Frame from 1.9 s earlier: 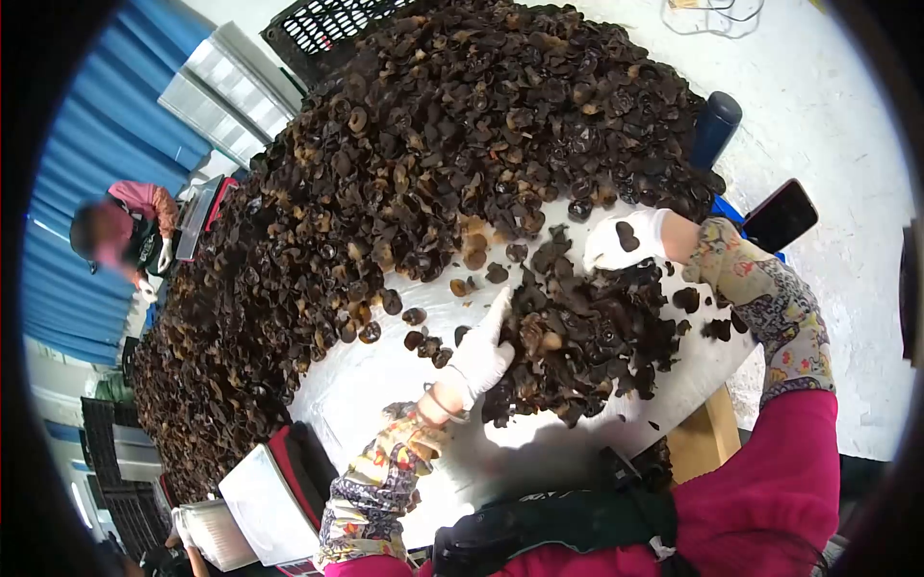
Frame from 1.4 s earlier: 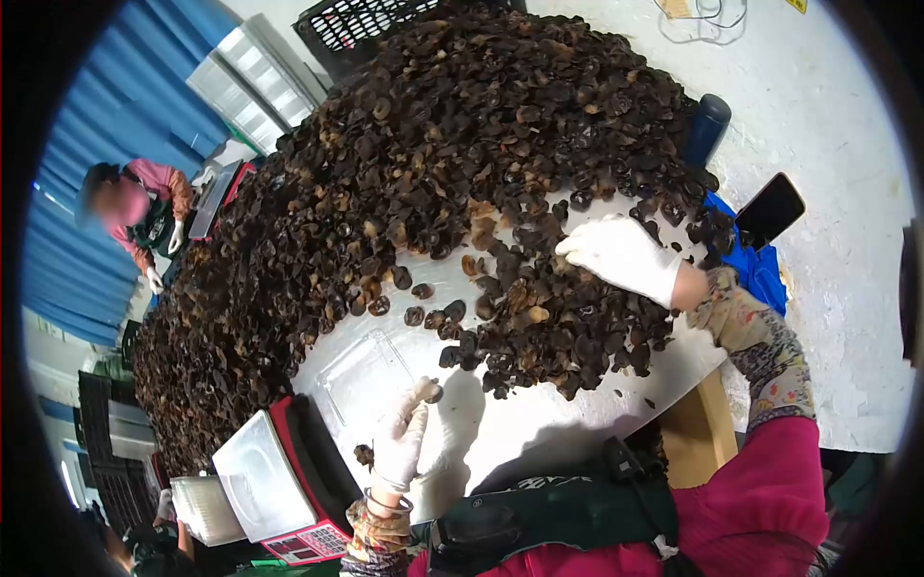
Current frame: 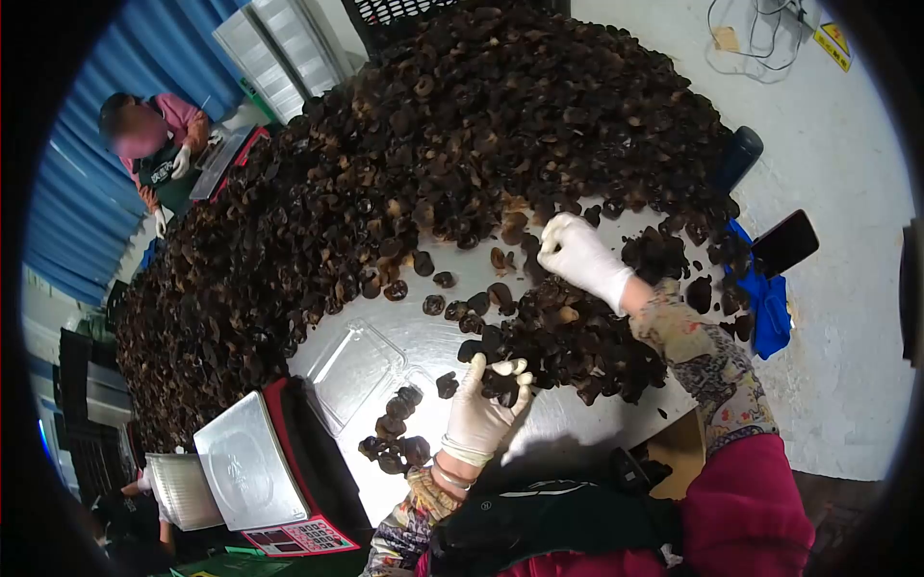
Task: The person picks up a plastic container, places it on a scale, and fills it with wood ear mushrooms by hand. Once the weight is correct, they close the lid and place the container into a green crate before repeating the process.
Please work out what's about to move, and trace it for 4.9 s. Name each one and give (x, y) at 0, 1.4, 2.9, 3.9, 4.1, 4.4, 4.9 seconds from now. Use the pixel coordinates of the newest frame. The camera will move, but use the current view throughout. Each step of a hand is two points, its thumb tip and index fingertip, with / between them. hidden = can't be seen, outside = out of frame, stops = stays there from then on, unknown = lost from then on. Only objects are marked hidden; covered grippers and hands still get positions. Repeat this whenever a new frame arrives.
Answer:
handful of wood ear mushrooms: (500, 385) (500, 400) (513, 415) (526, 422) (533, 427) (484, 421) (413, 425)
left hand: (472, 356)/(499, 367) (490, 380)/(505, 362) (507, 392)/(528, 379) (518, 408)/(541, 393) (527, 420)/(541, 374) (470, 430)/(483, 384) (404, 432)/(394, 409)
right hand: (543, 253)/(551, 248) (565, 239)/(553, 240) (646, 271)/(643, 266) (601, 251)/(587, 250) (610, 280)/(602, 275) (538, 344)/(517, 336) (551, 317)/(540, 315)

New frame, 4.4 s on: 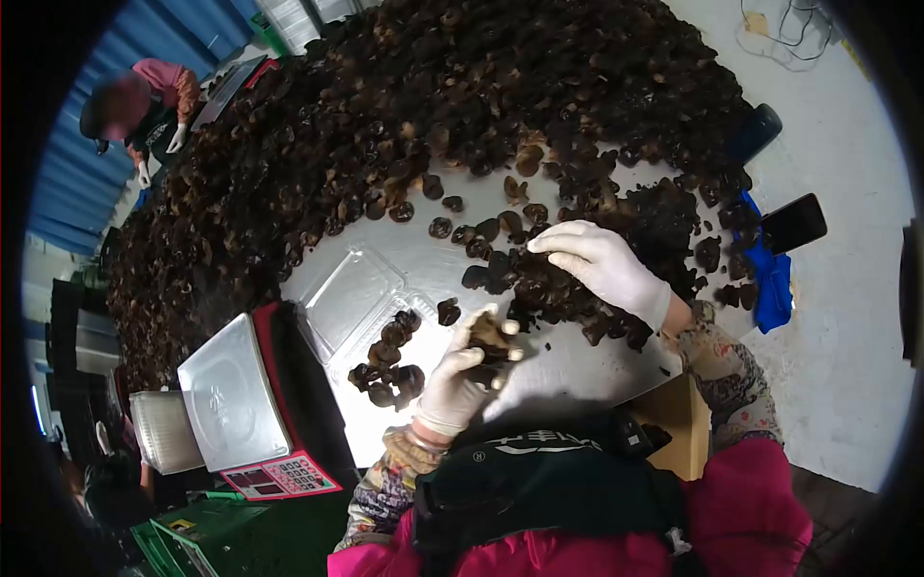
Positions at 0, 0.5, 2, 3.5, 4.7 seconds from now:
handful of wood ear mushrooms: (487, 351) (409, 353) (407, 334) stops
handful of wood ear mushrooms: hidden hidden hidden (568, 278) (527, 368)
left hand: (475, 352)/(492, 306) (401, 357)/(392, 331) (385, 338)/(360, 325) (567, 301)/(595, 278) (533, 342)/(555, 334)
right hand: (553, 267)/(532, 256) (567, 242)/(556, 238) (530, 307)/(534, 296) (667, 305)/(663, 282) (581, 322)/(569, 310)

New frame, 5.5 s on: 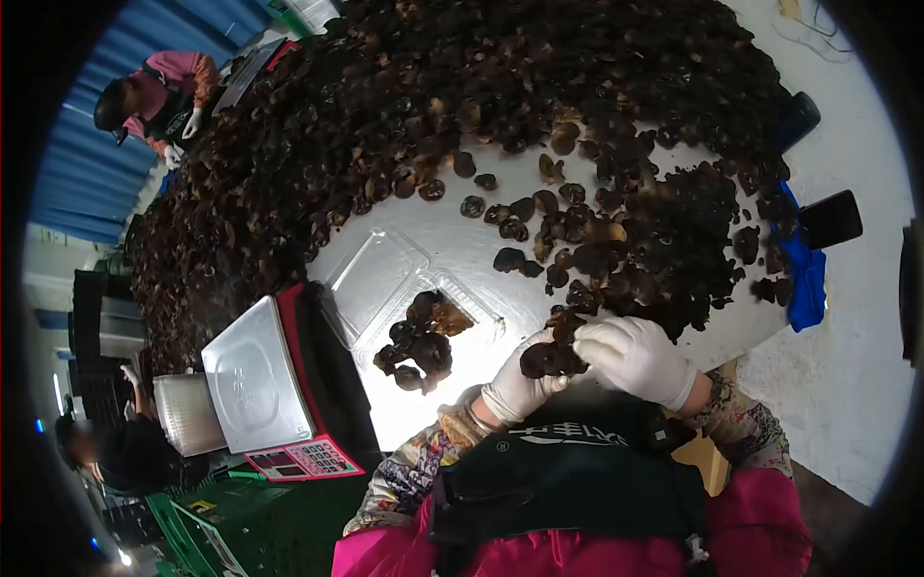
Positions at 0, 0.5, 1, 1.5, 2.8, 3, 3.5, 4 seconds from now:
handful of wood ear mushrooms: (553, 355) (404, 361) (426, 344) (404, 351) stops
handful of wood ear mushrooms: hidden hidden hidden hidden hidden (585, 238) (523, 282) hidden
left hand: (547, 341)/(570, 332) (395, 362)/(419, 348) (436, 334)/(418, 344) (490, 344)/(478, 321) (620, 256)/(616, 235) (612, 247)/(609, 239) (523, 262)/(537, 247) (623, 218)/(605, 207)
right hand: (585, 377)/(582, 346) (591, 271)/(581, 243) (623, 250)/(629, 249) (636, 270)/(634, 271) (733, 254)/(734, 224) (716, 243)/(705, 217) (666, 213)/(662, 204) (722, 240)/(716, 234)

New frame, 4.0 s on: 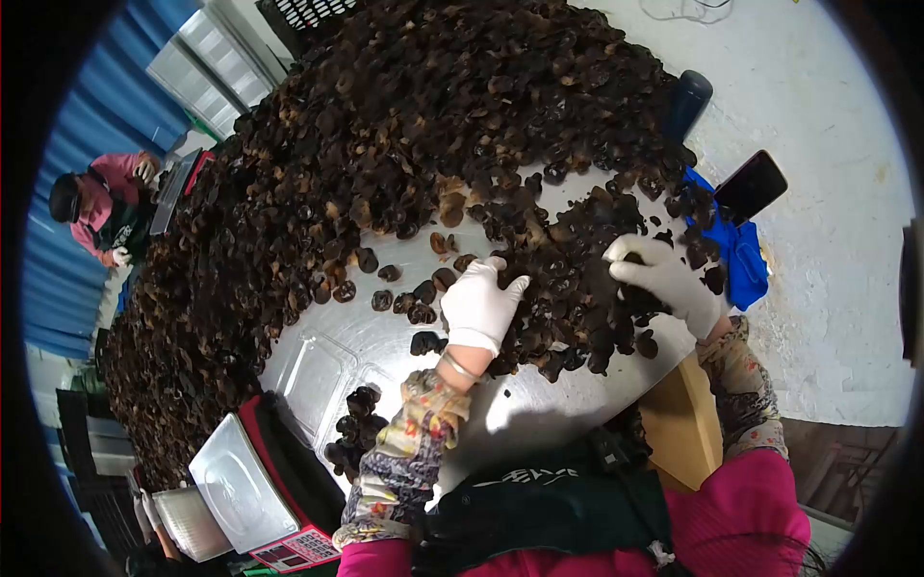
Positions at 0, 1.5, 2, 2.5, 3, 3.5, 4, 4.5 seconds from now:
handful of wood ear mushrooms: hidden (346, 448) (366, 421) (366, 421) (366, 421) hidden hidden hidden
small dark wood ear mushroom: hidden (379, 301) (379, 301) (379, 301) (379, 301) (373, 301) (335, 374) hidden
left hand: (515, 277)/(496, 271) (334, 450)/(328, 439) (354, 475)/(315, 462) (387, 463)/(334, 433) (350, 425)/(326, 402) (375, 305)/(373, 284) (318, 346)/(335, 341) (363, 374)/(362, 356)
right hand: (615, 271)/(609, 265) (412, 381)/(399, 376) (388, 411)/(375, 395) (395, 465)/(372, 449) (473, 302)/(463, 290) (441, 269)/(434, 272) (450, 246)/(448, 254) (433, 236)/(446, 231)

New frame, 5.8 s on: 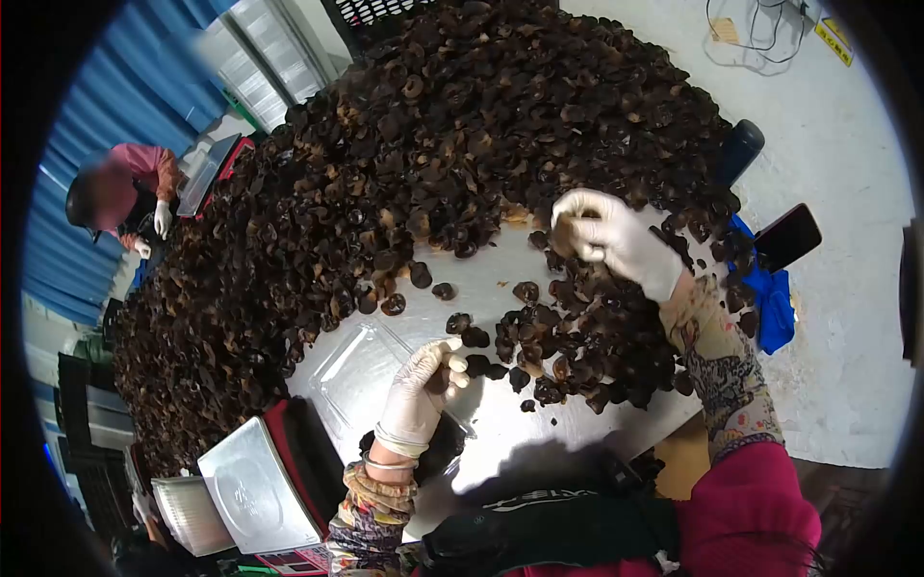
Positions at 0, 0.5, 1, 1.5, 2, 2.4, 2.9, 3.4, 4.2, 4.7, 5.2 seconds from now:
clear plastic clamshell container: (387, 402) (387, 402) (387, 402) (387, 402) (387, 402) (387, 402) (387, 402) (387, 402) (387, 402) (387, 402) (382, 424)
brown wood ear mushroom: (564, 237) (422, 429) hidden hidden hidden hidden hidden hidden hidden hidden hidden
few dark wood ear mushrooms: (439, 378) (362, 459) hidden hidden hidden hidden hidden hidden hidden hidden hidden
few dark wood ear mushrooms: hidden hidden hidden hidden hidden (532, 251) (526, 249) (517, 295) (369, 439) hidden hidden
left hand: (430, 348)/(454, 341) (337, 458)/(343, 429) (425, 460)/(392, 428) (409, 461)/(390, 438) (436, 427)/(425, 404) (487, 369)/(481, 345) (522, 255)/(517, 230) (510, 296)/(518, 286) (394, 435)/(371, 404) (401, 475)/(366, 448) (338, 466)/(314, 444)
right hand: (554, 240)/(547, 237) (426, 430)/(414, 413) (428, 454)/(412, 422) (619, 276)/(630, 267) (603, 340)/(603, 337) (573, 258)/(575, 239) (674, 265)/(659, 257) (625, 294)/(624, 287) (590, 264)/(594, 265) (411, 469)/(399, 453) (435, 442)/(420, 418)

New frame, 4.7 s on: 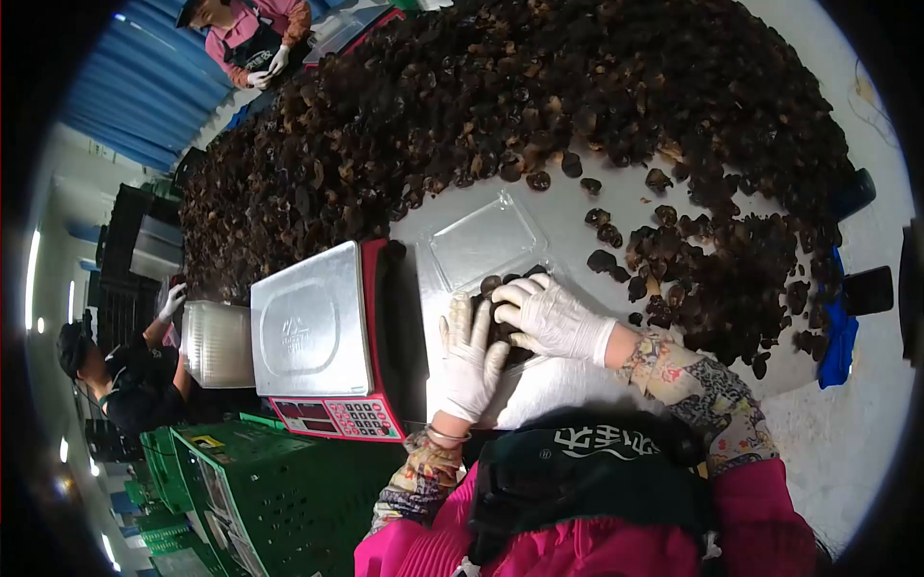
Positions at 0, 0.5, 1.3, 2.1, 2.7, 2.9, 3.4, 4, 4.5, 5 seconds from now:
thin wood ear mushroom scrap: hidden hidden hidden hidden (559, 292) (589, 292) hidden hidden hidden hidden
large brown wood ear mushroom: hidden hidden hidden hidden hidden hidden hidden (795, 253) (842, 250) (796, 256)
left hand: (495, 343)/(471, 302) (436, 310)/(416, 280) (483, 325)/(451, 286) (413, 280)/(408, 264) (427, 287)/(402, 263) (537, 313)/(496, 248) (529, 250)/(520, 221) (509, 244)/(512, 218) (553, 345)/(551, 302) (556, 332)/(548, 295)
right hand: (510, 339)/(505, 317) (554, 313)/(547, 284) (555, 315)/(553, 296) (557, 305)/(555, 280) (570, 289)/(565, 284) (625, 305)/(615, 309) (770, 357)/(766, 358) (790, 283)/(787, 278) (847, 272)/(840, 270) (802, 277)/(795, 284)

